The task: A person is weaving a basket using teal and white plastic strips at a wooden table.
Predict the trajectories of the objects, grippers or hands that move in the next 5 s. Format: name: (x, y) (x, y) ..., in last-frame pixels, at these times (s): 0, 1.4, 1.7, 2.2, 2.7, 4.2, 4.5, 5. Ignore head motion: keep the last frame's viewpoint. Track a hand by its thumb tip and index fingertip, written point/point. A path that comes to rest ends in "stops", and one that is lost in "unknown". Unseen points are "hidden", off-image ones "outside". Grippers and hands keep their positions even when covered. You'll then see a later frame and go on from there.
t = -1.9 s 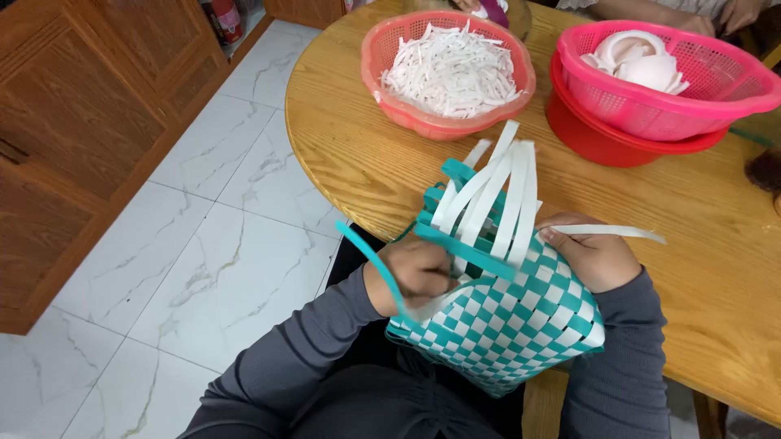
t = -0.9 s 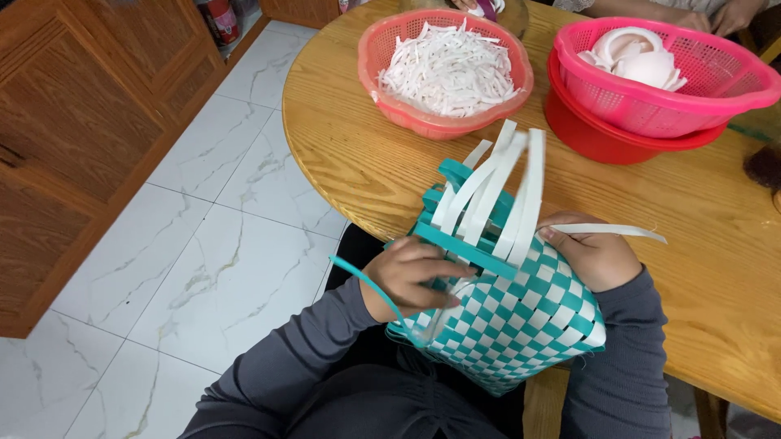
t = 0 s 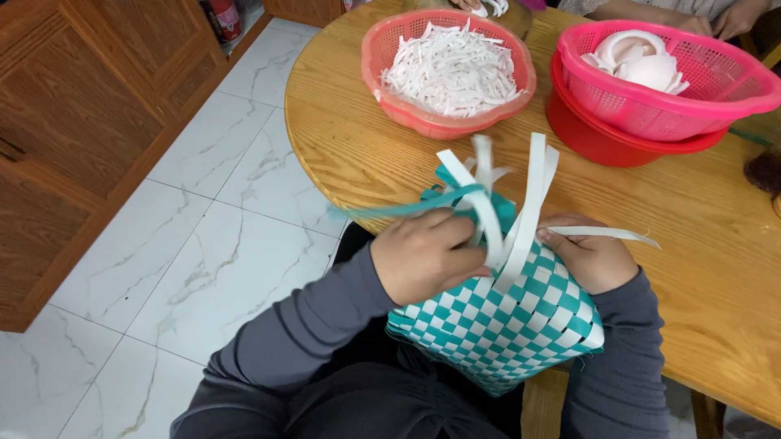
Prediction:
left hand: (490, 269)/(471, 253) (449, 282)/(430, 284) (434, 270)/(442, 258) (455, 265)/(454, 249) (467, 262)/(445, 260) (433, 294)/(442, 296) (443, 301)/(417, 264) (460, 259)/(464, 250)
right hand: (540, 230)/(527, 231) (551, 231)/(535, 233) (552, 231)/(537, 237) (549, 230)/(536, 238) (549, 233)/(531, 239) (551, 230)/(538, 227) (548, 230)/(534, 230) (559, 233)/(537, 239)

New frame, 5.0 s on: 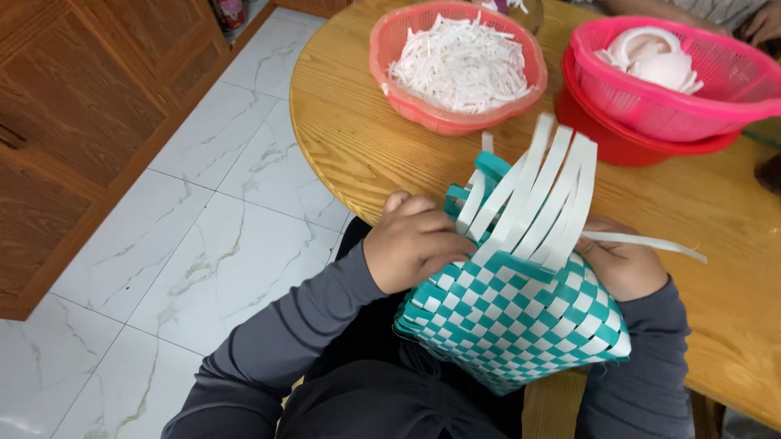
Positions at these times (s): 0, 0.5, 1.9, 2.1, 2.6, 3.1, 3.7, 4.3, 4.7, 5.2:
left hand: (470, 257)/(474, 249) (465, 260)/(467, 260) (457, 261)/(454, 248) (451, 273)/(446, 261) (463, 281)/(435, 278) (447, 286)/(434, 274) (431, 276)/(440, 282) (439, 282)/(444, 264) (446, 268)/(455, 250) (438, 292)/(430, 270)
right hand: (570, 233)/(547, 238) (575, 238)/(562, 241) (585, 238)/(565, 239) (580, 238)/(557, 239) (581, 241)/(561, 236) (569, 241)/(551, 241) (571, 239)/(553, 238) (572, 238)/(550, 235) (572, 239)/(554, 234) (564, 238)/(545, 239)

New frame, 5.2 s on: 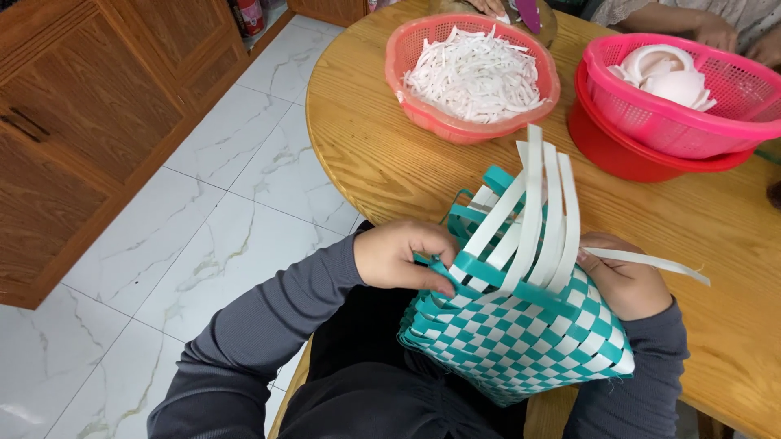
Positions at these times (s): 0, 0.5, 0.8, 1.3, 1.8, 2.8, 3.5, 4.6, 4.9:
teal and white woven basket: (516, 307) (513, 309) (513, 312) (511, 310) (513, 310) (522, 308) (530, 310) (548, 312) (531, 316)
left hand: (450, 295)/(443, 273) (454, 282)/(427, 240) (431, 281)/(428, 267) (450, 275)/(437, 277) (439, 301)/(448, 294) (449, 270)/(449, 260) (459, 267)/(462, 249) (489, 339)/(461, 292) (475, 260)/(488, 249)
right hand: (576, 249)/(556, 249) (580, 250)/(561, 246) (583, 250)/(563, 250) (580, 246)/(559, 248) (582, 247)/(564, 244) (582, 248)/(564, 244) (608, 270)/(585, 260) (619, 274)/(595, 265) (608, 276)/(582, 270)

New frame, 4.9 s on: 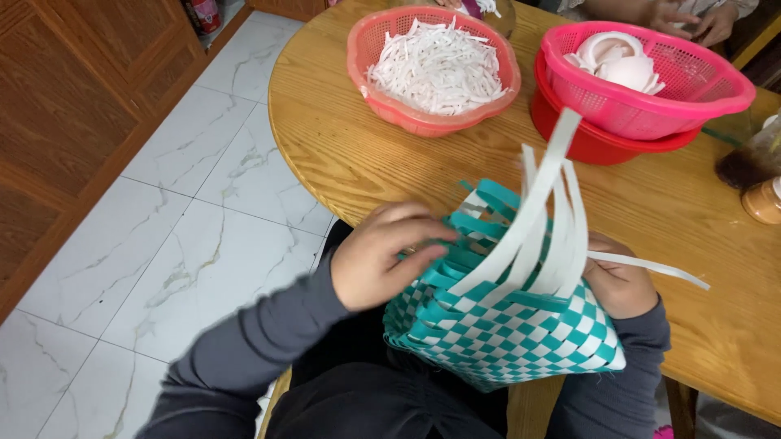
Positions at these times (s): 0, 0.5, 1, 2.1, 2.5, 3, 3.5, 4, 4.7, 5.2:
teal and white woven basket: (503, 299) (502, 301) (503, 300) (499, 305) (497, 305) (493, 301) (492, 298) (489, 302) stops
left hand: (445, 248)/(457, 237) (432, 285)/(445, 278) (440, 291)/(462, 262) (411, 286)/(420, 286) (457, 287)/(440, 240) (441, 244)/(440, 238) (431, 229)/(434, 217) (448, 249)/(447, 254) (439, 290)/(434, 288) (453, 283)/(455, 263)
right hand: (573, 255)/(549, 251) (561, 247)/(539, 246) (562, 245)/(542, 243) (544, 240)/(528, 237) (543, 239)/(527, 234) (548, 238)/(527, 240) (550, 240)/(528, 239) (540, 242)/(520, 243) (545, 235)/(523, 237) (526, 229)/(510, 226)

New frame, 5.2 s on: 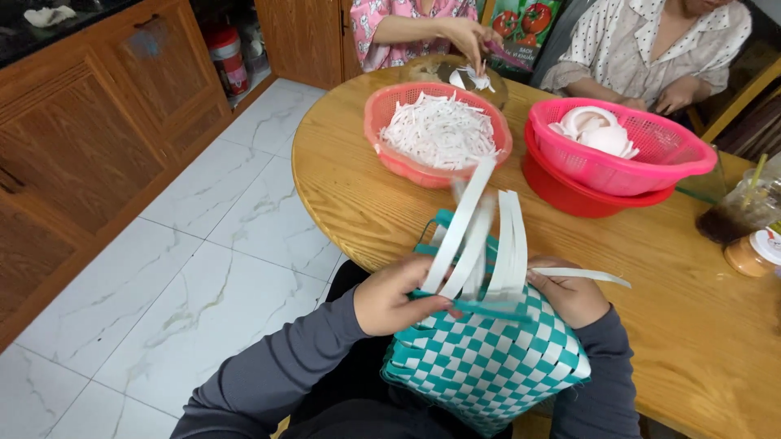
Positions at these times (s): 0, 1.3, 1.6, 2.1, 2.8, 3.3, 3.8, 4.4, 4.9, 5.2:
teal and white woven basket: (486, 332) (492, 321) (496, 318) (506, 330) (525, 334) (518, 325) (538, 343) (543, 233) (497, 235) (496, 237)
left hand: (453, 307)/(455, 289) (440, 298)/(437, 243) (470, 319)/(485, 307) (494, 343)/(493, 331) (431, 320)/(418, 278) (465, 266)/(462, 264) (483, 347)/(455, 328) (569, 325)/(568, 296) (591, 347)/(593, 321) (589, 349)/(583, 329)
right hand: (518, 267)/(504, 265) (529, 266)/(517, 269) (531, 269)/(519, 278) (551, 297)/(537, 299) (603, 306)/(585, 291) (582, 274)/(566, 271) (611, 305)/(585, 298) (645, 190)/(636, 189) (572, 189)/(557, 195) (567, 192)/(554, 201)

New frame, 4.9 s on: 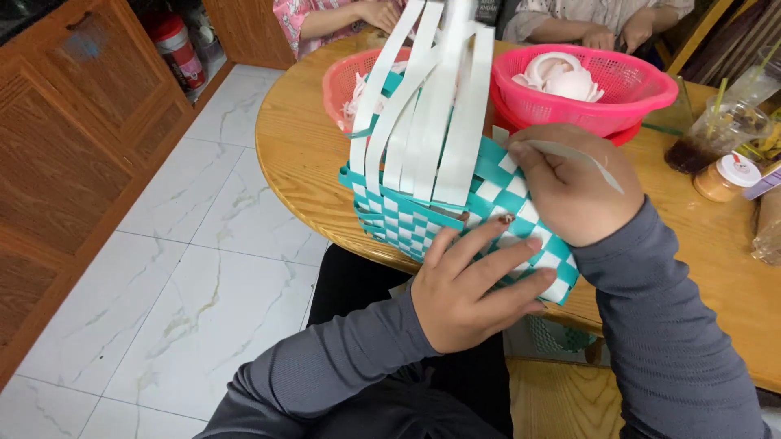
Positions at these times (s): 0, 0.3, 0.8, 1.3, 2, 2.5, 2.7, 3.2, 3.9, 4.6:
teal and white woven basket: (454, 201) (452, 204) (447, 208) (440, 224) (454, 227) (454, 236) (440, 276) (435, 340) (411, 328) (400, 304)
left hand: (552, 298)/(550, 272) (546, 301)/(541, 282) (527, 283)/(524, 301) (565, 327)/(535, 293) (554, 346)/(543, 317) (490, 332)/(491, 316) (421, 381)/(426, 367) outside/(471, 435) (418, 378)/(422, 332) (373, 327)/(373, 319)
right hand: (521, 143)/(511, 152) (517, 148)/(508, 158) (508, 156)/(502, 174) (486, 172)/(478, 188) (517, 177)/(501, 191) (523, 178)/(513, 206) (509, 244)/(493, 236) (485, 351)/(481, 351) (447, 337)/(439, 345) (396, 331)/(380, 322)

